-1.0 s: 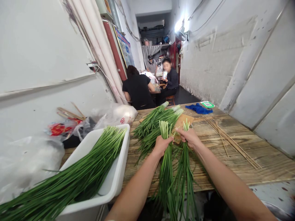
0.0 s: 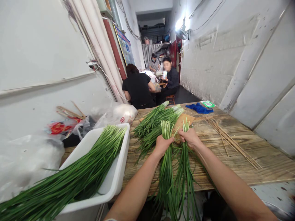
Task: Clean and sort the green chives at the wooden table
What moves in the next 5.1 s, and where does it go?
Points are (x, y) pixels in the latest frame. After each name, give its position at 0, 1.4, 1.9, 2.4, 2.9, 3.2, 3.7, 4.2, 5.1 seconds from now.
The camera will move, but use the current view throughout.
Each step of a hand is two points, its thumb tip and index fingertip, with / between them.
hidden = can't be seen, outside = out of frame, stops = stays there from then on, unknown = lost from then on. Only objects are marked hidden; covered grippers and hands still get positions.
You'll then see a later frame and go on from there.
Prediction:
right hand: (177, 132)/(181, 134) (177, 129)/(182, 133) (181, 127)/(185, 128) (178, 129)/(182, 130) (178, 128)/(184, 130) (179, 128)/(183, 129) (179, 127)/(184, 130) (178, 125)/(179, 131) (172, 130)/(169, 135)

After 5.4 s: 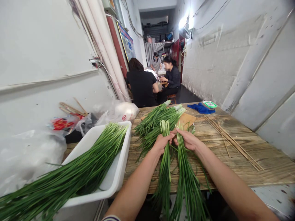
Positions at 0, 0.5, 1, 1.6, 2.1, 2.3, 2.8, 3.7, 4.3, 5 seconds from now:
left hand: (175, 134)/(173, 139) (174, 134)/(173, 136) (182, 139)/(183, 141) (177, 136)/(174, 138) (177, 136)/(174, 138) (177, 137)/(174, 139) (175, 133)/(174, 136) (181, 140)/(182, 143) (176, 136)/(176, 138) (172, 136)/(173, 135)
right hand: (175, 128)/(171, 134) (175, 130)/(174, 132) (175, 131)/(179, 135) (178, 129)/(182, 132) (176, 131)/(180, 131) (177, 129)/(183, 131) (179, 130)/(178, 129) (176, 130)/(181, 134) (181, 127)/(185, 129) (186, 124)/(188, 126)

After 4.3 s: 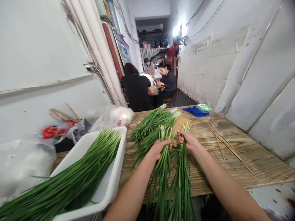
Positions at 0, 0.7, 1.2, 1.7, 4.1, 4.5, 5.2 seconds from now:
bunch of green chives: (162, 169) (160, 169) (162, 170) hidden (154, 169) (158, 171) (159, 171)
bunch of green chives: (183, 168) (184, 167) (182, 169) (182, 167) (178, 158) (184, 171) (183, 171)
right hand: (176, 130)/(180, 133) (181, 128)/(183, 130) (173, 133)/(178, 135) (180, 128)/(184, 130) (194, 120)/(198, 124) (171, 134)/(176, 138) (172, 135)/(176, 136)

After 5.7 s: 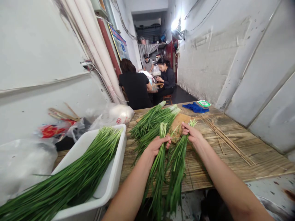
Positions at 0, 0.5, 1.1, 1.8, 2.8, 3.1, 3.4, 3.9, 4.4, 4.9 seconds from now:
bunch of green chives: (178, 161) (179, 164) (180, 166) (180, 165) (184, 167) (184, 167) (184, 166) (183, 164) stops
right hand: (179, 123)/(183, 125) (175, 125)/(178, 130) (173, 129)/(178, 131) (174, 127)/(179, 130) (171, 129)/(178, 134) (172, 129)/(177, 132) (171, 131)/(178, 133) (174, 128)/(179, 130) (176, 125)/(182, 129) (178, 122)/(182, 128)

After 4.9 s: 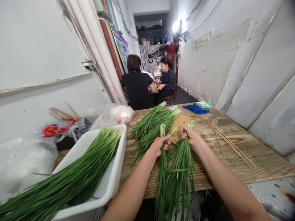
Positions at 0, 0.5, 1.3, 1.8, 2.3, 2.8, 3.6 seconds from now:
left hand: (171, 136)/(171, 139) (170, 136)/(171, 139) (169, 136)/(169, 140) (168, 135)/(169, 139) (172, 137)/(176, 140) (175, 139)/(178, 144) (174, 138)/(174, 140)
right hand: (179, 123)/(183, 129) (173, 131)/(175, 132) (173, 130)/(177, 133) (177, 126)/(182, 130) (174, 126)/(177, 132) (172, 133)/(179, 138) (174, 129)/(178, 133)

